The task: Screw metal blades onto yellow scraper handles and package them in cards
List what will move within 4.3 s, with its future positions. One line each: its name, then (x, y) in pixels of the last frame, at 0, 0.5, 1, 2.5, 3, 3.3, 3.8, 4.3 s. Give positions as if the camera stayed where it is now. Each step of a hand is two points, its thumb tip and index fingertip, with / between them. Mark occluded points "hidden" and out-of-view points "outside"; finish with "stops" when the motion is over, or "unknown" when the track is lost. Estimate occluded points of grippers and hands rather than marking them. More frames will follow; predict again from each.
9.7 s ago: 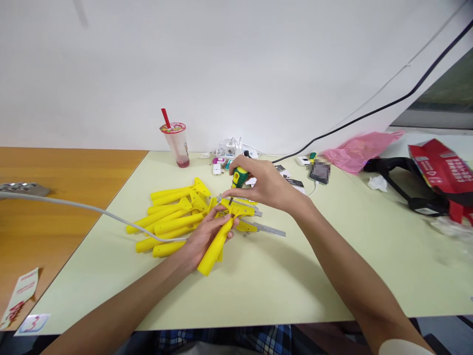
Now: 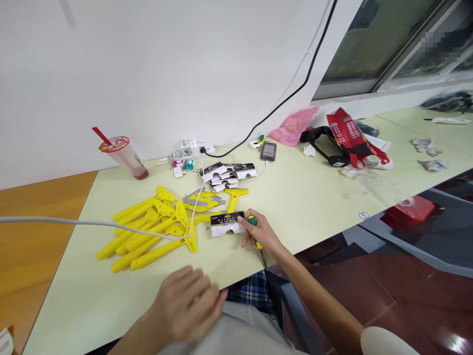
green and yellow screwdriver: (256, 235) (257, 235) (269, 230) (201, 131) (206, 134) (215, 124) (198, 151) (191, 149)
yellow scraper with blade: (233, 202) (236, 200) (246, 184) (173, 139) (194, 153) (196, 147) (176, 144) (174, 154)
black and white packaging card: (228, 224) (229, 224) (240, 216) (171, 144) (175, 145) (182, 125) (154, 114) (156, 114)
left hand: (217, 270)/(218, 275) (237, 206)/(228, 205) (253, 189)/(245, 190) (167, 129)/(173, 134) (160, 121)/(169, 130) (175, 133)/(181, 130) (150, 116)/(155, 121) (146, 115)/(156, 122)
right hand: (236, 216)/(246, 221) (238, 216)/(247, 221) (253, 210)/(258, 217) (174, 126)/(191, 136) (181, 129)/(194, 138) (191, 107)/(203, 124) (174, 155)/(183, 154) (165, 160)/(171, 157)

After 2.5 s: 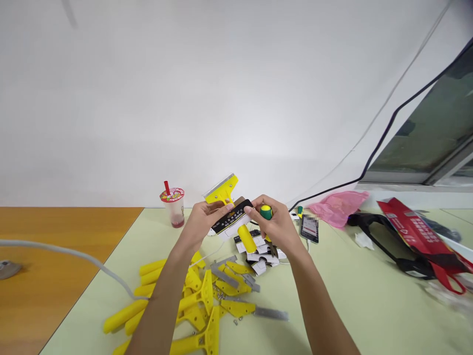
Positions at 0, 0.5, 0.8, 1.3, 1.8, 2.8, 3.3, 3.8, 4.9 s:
green and yellow screwdriver: (266, 214) (268, 215) (282, 212) (255, 229) (254, 231) (261, 220) (264, 231) (275, 224) (389, 317)
yellow scraper with blade: (234, 212) (254, 234) (257, 227) (238, 220) (237, 232) (246, 212) (246, 224) (251, 246) (350, 312)
black and white packaging card: (232, 217) (235, 219) (247, 202) (228, 191) (229, 191) (233, 210) (231, 205) (238, 213) (332, 271)
left hand: (235, 205)/(232, 204) (234, 200)/(232, 202) (243, 213)/(241, 202) (228, 195)/(224, 194) (224, 193)/(225, 196) (244, 217)/(233, 189) (238, 208)/(228, 192) (244, 213)/(239, 201) (263, 242)/(257, 232)
right hand: (244, 206)/(251, 212) (247, 207)/(253, 214) (265, 194)/(266, 204) (234, 230)/(237, 226) (228, 238)/(230, 232) (247, 221)/(246, 213) (241, 240)/(254, 232) (250, 224)/(257, 216) (341, 273)/(348, 281)

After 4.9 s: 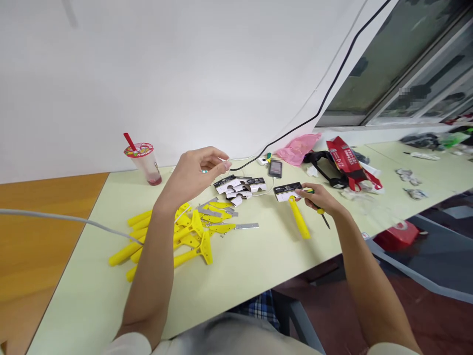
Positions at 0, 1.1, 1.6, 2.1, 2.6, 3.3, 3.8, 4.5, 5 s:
green and yellow screwdriver: (318, 207) hidden hidden hidden (285, 178) (284, 180) (284, 181) (285, 182) hidden
yellow scraper handle: (183, 257) (180, 257) (184, 258) (189, 253) (217, 270) (242, 243) (232, 227) (221, 224) (220, 228)
left hand: (236, 165)/(231, 163) (192, 254)/(193, 247) (190, 256)/(192, 250) (194, 253)/(197, 251) (229, 258)/(227, 249) (256, 242)/(248, 237) (234, 217)/(238, 223) (219, 212)/(221, 215) (219, 212)/(221, 215)
right hand: (294, 189)/(298, 195) (274, 185)/(277, 174) (272, 185)/(277, 175) (272, 185)/(278, 174) (276, 178)/(278, 170) (271, 184)/(278, 175) (271, 184)/(278, 174) (272, 185)/(278, 175) (270, 183)/(271, 169)

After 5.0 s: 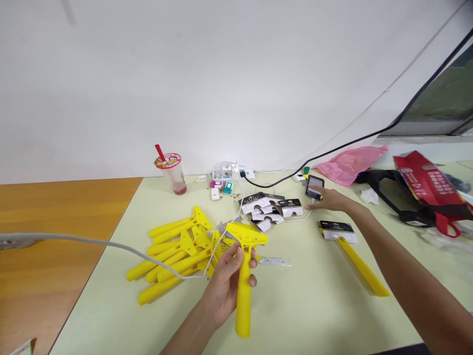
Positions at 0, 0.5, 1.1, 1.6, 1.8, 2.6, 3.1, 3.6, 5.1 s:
green and yellow screwdriver: hidden hidden hidden (299, 272) (290, 260) (294, 269) (290, 273) (299, 288) (281, 287)
yellow scraper handle: (244, 277) (242, 277) (259, 297) (268, 274) (274, 265) (288, 239) (282, 244) (288, 266) (279, 272)
metal scraper blade: hidden hidden hidden hidden hidden hidden (234, 226) (247, 237) hidden
left hand: (243, 248)/(245, 249) (243, 246)/(246, 250) (261, 261)/(264, 267) (260, 255)/(257, 254) (256, 249)/(253, 246) (252, 261)/(251, 256) (244, 240)/(242, 238) (243, 244)/(244, 240) (249, 252)/(254, 239)
right hand: (307, 206)/(309, 187) (307, 205)/(309, 187) (308, 202)/(313, 190) (269, 277)/(264, 258) (264, 264)/(256, 241) (282, 224)/(273, 235) (274, 229)/(267, 241) (275, 256)/(254, 258) (257, 246)/(256, 251)

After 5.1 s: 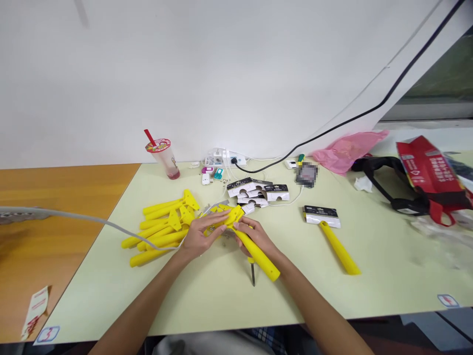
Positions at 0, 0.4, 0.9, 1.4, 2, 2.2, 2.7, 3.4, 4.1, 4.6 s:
green and yellow screwdriver: (251, 258) (251, 258) (250, 255) (262, 249) (254, 254) (254, 253) (254, 252) (258, 249) (256, 250) (252, 256)
yellow scraper handle: (251, 246) (252, 247) (250, 243) (277, 237) (263, 239) (263, 239) (263, 237) (267, 235) (261, 237) (256, 247)
left hand: (225, 228)/(231, 217) (226, 230)/(229, 214) (227, 230)/(230, 213) (212, 247)/(209, 250) (193, 261)/(191, 253) (193, 267)/(192, 252) (211, 284)/(214, 258) (225, 274)/(230, 254) (224, 241)/(220, 243) (234, 222)/(230, 225)
right hand: (233, 222)/(235, 229) (231, 223)/(232, 233) (235, 219)/(239, 233) (265, 209)/(266, 222) (249, 215)/(247, 219) (249, 215)/(246, 218) (249, 214)/(245, 216) (254, 211)/(250, 212) (247, 214)/(244, 221) (238, 223)/(242, 233)

